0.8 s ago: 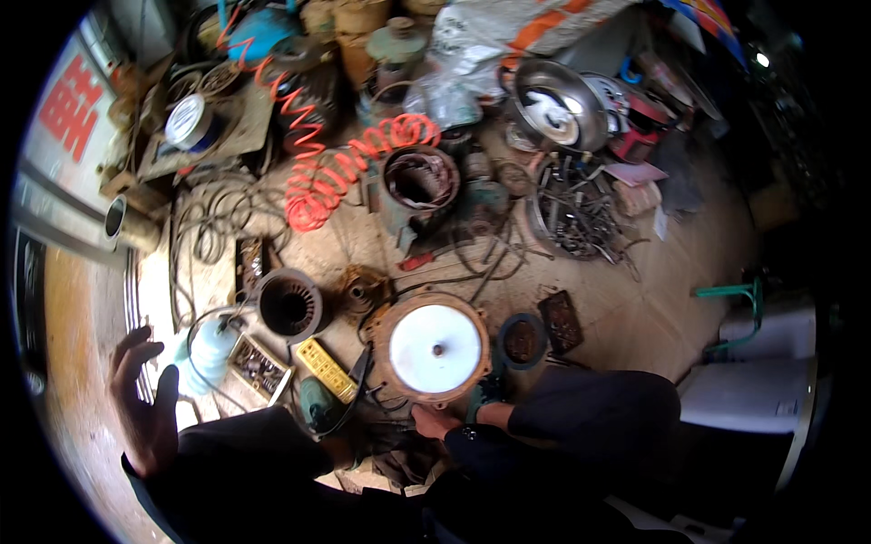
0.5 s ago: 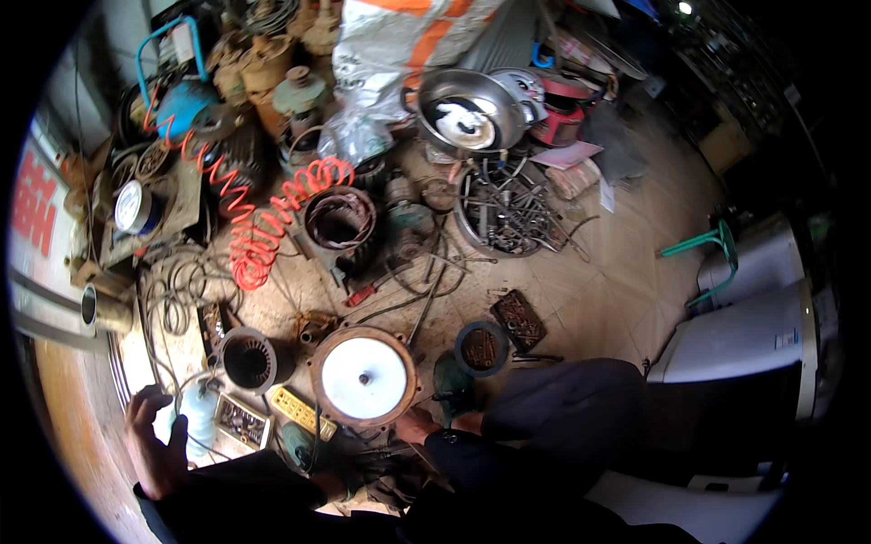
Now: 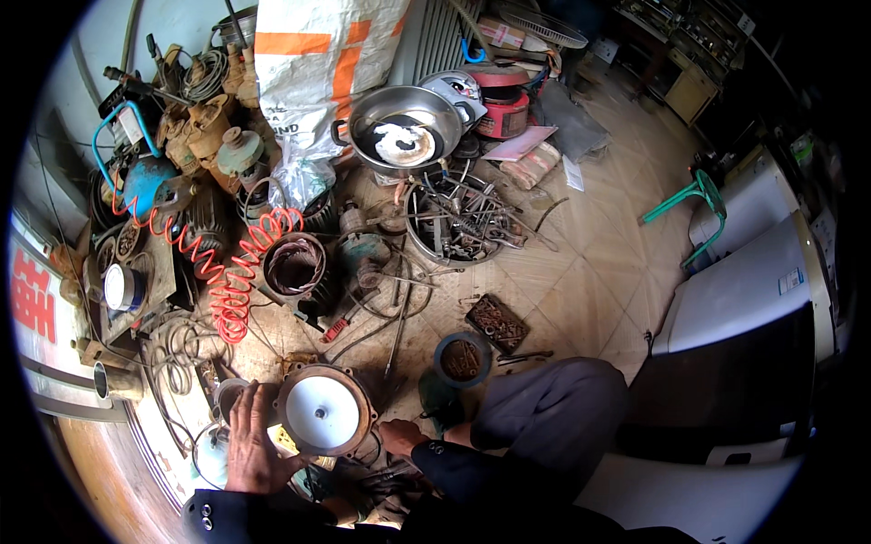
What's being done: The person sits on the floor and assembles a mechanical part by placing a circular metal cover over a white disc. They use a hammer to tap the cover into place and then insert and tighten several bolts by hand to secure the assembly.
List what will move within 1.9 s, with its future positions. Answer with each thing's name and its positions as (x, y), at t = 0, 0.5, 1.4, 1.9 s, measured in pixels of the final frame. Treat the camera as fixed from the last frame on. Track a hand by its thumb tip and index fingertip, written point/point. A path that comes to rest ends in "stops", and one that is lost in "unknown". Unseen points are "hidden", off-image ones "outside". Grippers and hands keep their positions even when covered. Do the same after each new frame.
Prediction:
left hand: (308, 461)/(256, 390) (331, 458)/(285, 379) (332, 454)/(289, 383) (342, 452)/(288, 385)
right hand: (386, 438)/(386, 435) (394, 405)/(395, 398) (459, 232)/(468, 230) (420, 253)/(435, 237)

